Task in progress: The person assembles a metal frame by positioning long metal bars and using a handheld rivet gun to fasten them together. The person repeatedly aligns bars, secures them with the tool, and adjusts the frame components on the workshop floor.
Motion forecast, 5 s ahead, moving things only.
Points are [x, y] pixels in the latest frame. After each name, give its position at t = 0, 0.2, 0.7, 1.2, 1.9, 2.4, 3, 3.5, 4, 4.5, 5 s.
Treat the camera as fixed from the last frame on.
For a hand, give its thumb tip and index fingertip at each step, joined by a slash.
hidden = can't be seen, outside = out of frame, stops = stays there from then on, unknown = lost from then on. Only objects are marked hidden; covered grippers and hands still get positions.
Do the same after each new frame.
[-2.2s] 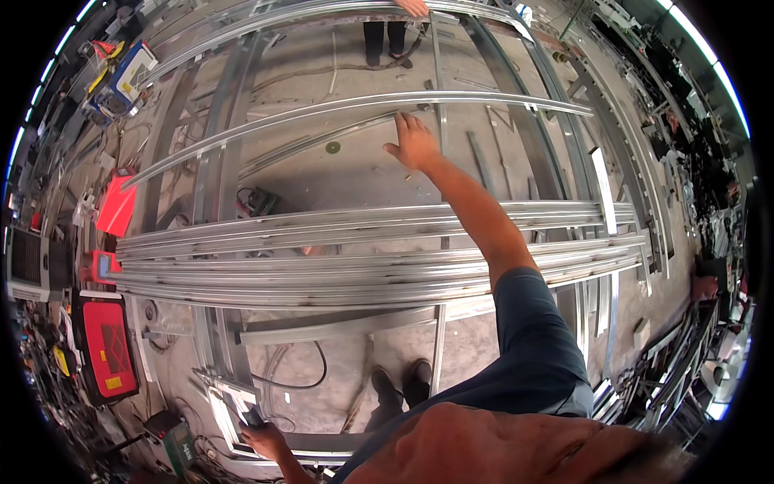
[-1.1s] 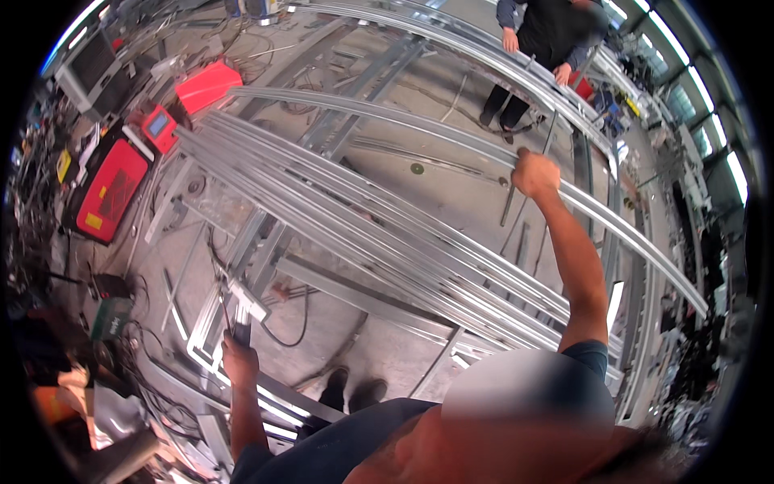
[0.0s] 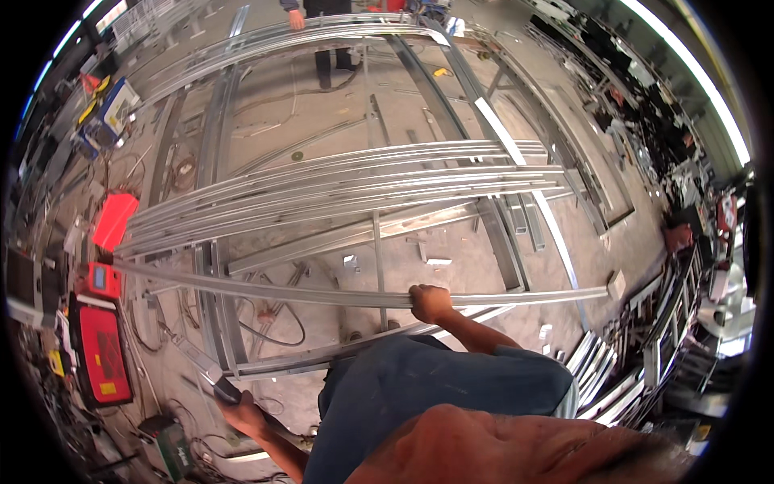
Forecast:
long silver metal bar: [357, 298] [359, 309] [353, 312] [393, 317] stops
silver handheld welding gun: [206, 367] [212, 352] [262, 337] [358, 267] [514, 243] [546, 238] [583, 208] [577, 218] [570, 217] [558, 219] [496, 227]
left hand: [244, 395]/[217, 384] [256, 390]/[229, 375] [290, 382]/[271, 364] [365, 343]/[353, 317] [501, 288]/[498, 262] [536, 267]/[539, 248] [585, 221]/[579, 218] [578, 224]/[573, 226] [572, 224]/[568, 223] [564, 230]/[553, 222] [498, 247]/[493, 231]
right hand: [417, 303]/[416, 297] [404, 309]/[402, 302] [386, 308]/[384, 304] [346, 381]/[330, 357] [463, 337]/[455, 336] [491, 312]/[486, 315] [545, 251]/[534, 250] [543, 239]/[534, 243] [536, 244]/[523, 246] [522, 274]/[506, 265] [435, 325]/[427, 308]

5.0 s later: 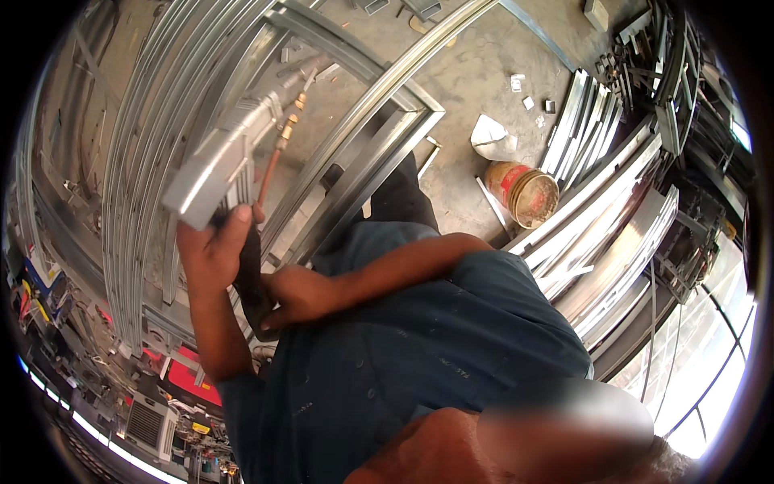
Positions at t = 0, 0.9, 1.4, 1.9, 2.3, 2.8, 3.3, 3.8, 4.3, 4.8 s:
silver handheld welding gun: [221, 163] [249, 135] [272, 141] [276, 140] [276, 140] [275, 144] [275, 147] [272, 151] [268, 155] [232, 189]
left hand: [243, 209]/[229, 163] [250, 164]/[259, 141] [273, 162]/[282, 156] [275, 164]/[286, 150] [278, 163]/[287, 154] [276, 166]/[286, 153] [276, 169]/[282, 162] [273, 174]/[281, 160] [272, 177]/[277, 173] [234, 221]/[238, 195]
right hand: [271, 328]/[259, 294] [405, 134]/[420, 142] [408, 133]/[418, 143] [403, 133]/[422, 144] stops

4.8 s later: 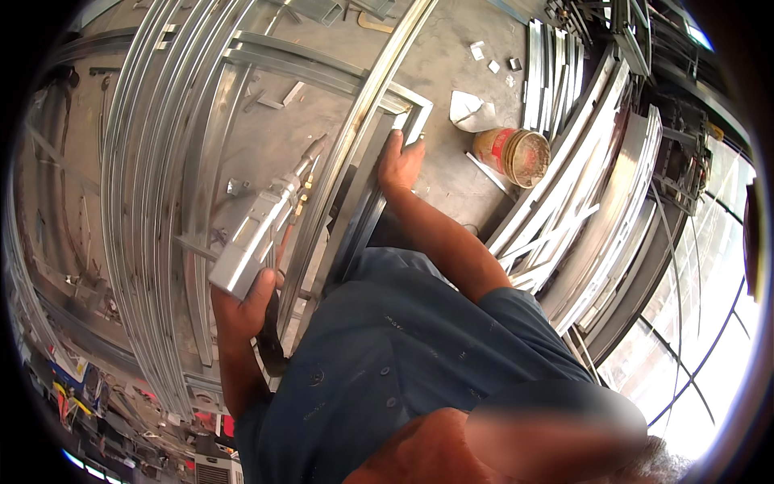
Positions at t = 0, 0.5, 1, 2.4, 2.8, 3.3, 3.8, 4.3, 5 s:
silver handheld welding gun: [253, 240] [316, 299] [332, 299] [339, 288] [337, 291] [335, 291] [342, 315] [254, 368] [230, 334]
left hand: [266, 271]/[260, 244] [327, 322]/[301, 298] [336, 324]/[308, 294] [339, 313]/[315, 282] [339, 314]/[314, 285] [332, 321]/[312, 287] [345, 339]/[319, 310] [273, 389]/[260, 363] [235, 352]/[238, 335]
right hand: [394, 132]/[414, 136] [394, 128]/[411, 135] [396, 122]/[412, 134] [395, 122]/[412, 133] [395, 122]/[412, 133] [395, 121]/[412, 133] [395, 119]/[410, 129] [395, 119]/[409, 131] [362, 218]/[375, 211]

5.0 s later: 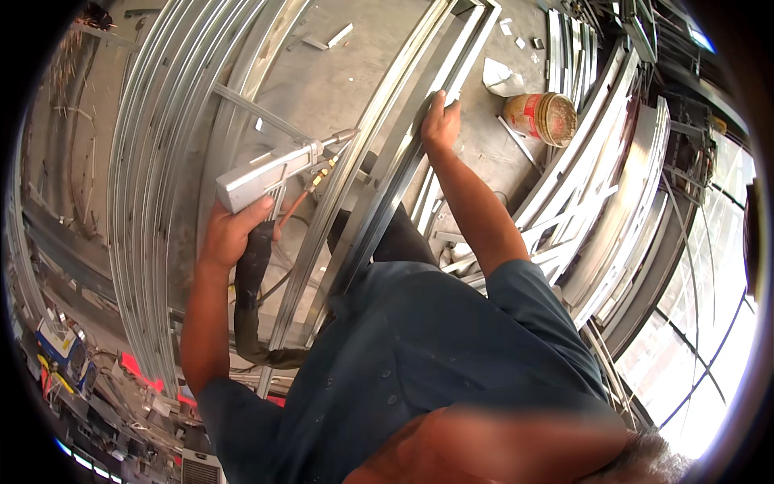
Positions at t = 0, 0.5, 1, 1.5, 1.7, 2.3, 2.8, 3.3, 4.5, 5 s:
silver handheld welding gun: [266, 175] [279, 167] [284, 169] [286, 172] [287, 174] [286, 180] [276, 188] [280, 270] [323, 333] [325, 333]
left hand: [267, 202]/[275, 186] [284, 188]/[291, 179] [289, 190]/[294, 178] [293, 192]/[297, 186] [295, 194]/[298, 187] [297, 197]/[300, 183] [285, 204]/[288, 188] [301, 298]/[279, 263] [326, 350]/[305, 331] [326, 346]/[304, 328]
right hand: [439, 93]/[444, 100] [439, 92]/[447, 101] [437, 93]/[447, 101] [437, 93]/[448, 101] [438, 92]/[450, 100] [438, 91]/[449, 99] [438, 91]/[450, 99] [435, 90]/[447, 100] [376, 195]/[389, 194] [377, 193]/[391, 191]

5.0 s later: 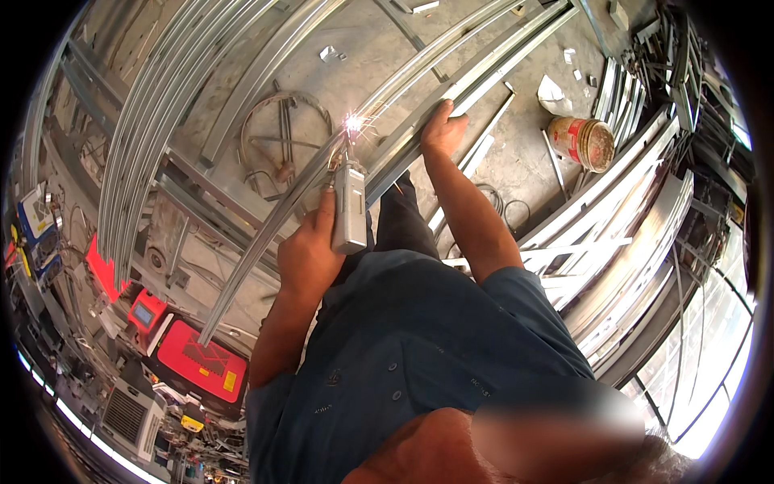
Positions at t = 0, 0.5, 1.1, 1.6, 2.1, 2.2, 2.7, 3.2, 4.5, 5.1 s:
long silver metal bar: [411, 69] [411, 69] [411, 69] [411, 69] [411, 69] [411, 69] [411, 69] [411, 69] [378, 97] [392, 58]
silver handheld welding gun: [350, 208] [351, 207] [348, 210] [345, 214] [345, 227] [354, 243] [294, 282] [283, 331] [233, 372] [229, 347]
left hand: [341, 233]/[328, 188] [340, 231]/[329, 188] [339, 232]/[326, 191] [336, 236]/[322, 196] [336, 254]/[323, 209] [341, 268]/[328, 219] [310, 305]/[286, 269] [293, 347]/[265, 324] [247, 374]/[227, 369] [246, 352]/[226, 343]

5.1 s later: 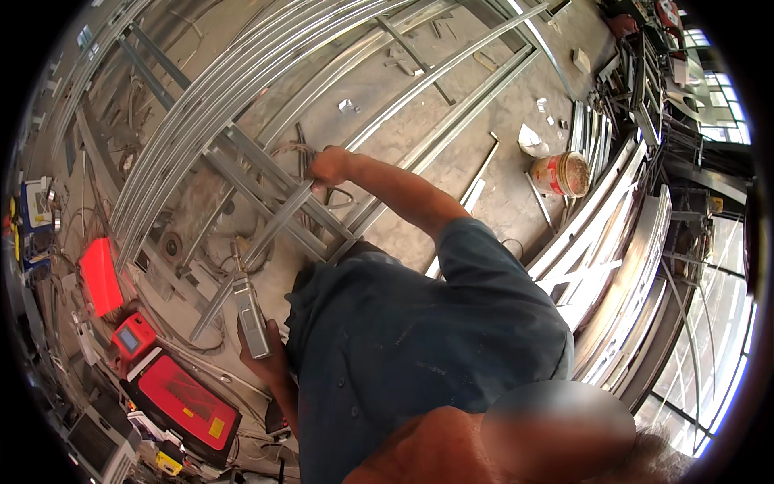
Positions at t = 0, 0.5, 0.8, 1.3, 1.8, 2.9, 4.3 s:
long silver metal bar: [417, 87] [403, 99] stops
silver handheld welding gun: [250, 318] [205, 314] [150, 288] [155, 303] [160, 288] [143, 304] [193, 263]
left hand: [270, 324]/[247, 316] [226, 327]/[215, 310] [159, 320]/[158, 280] [163, 330]/[162, 307] [159, 304]/[168, 293] [143, 321]/[149, 304] [189, 284]/[198, 268]
right hand: [314, 191]/[313, 180] [278, 283]/[267, 258] [215, 387]/[205, 371] [187, 388]/[187, 377] [163, 371]/[171, 366] [168, 389]/[170, 379] [180, 350]/[186, 347]

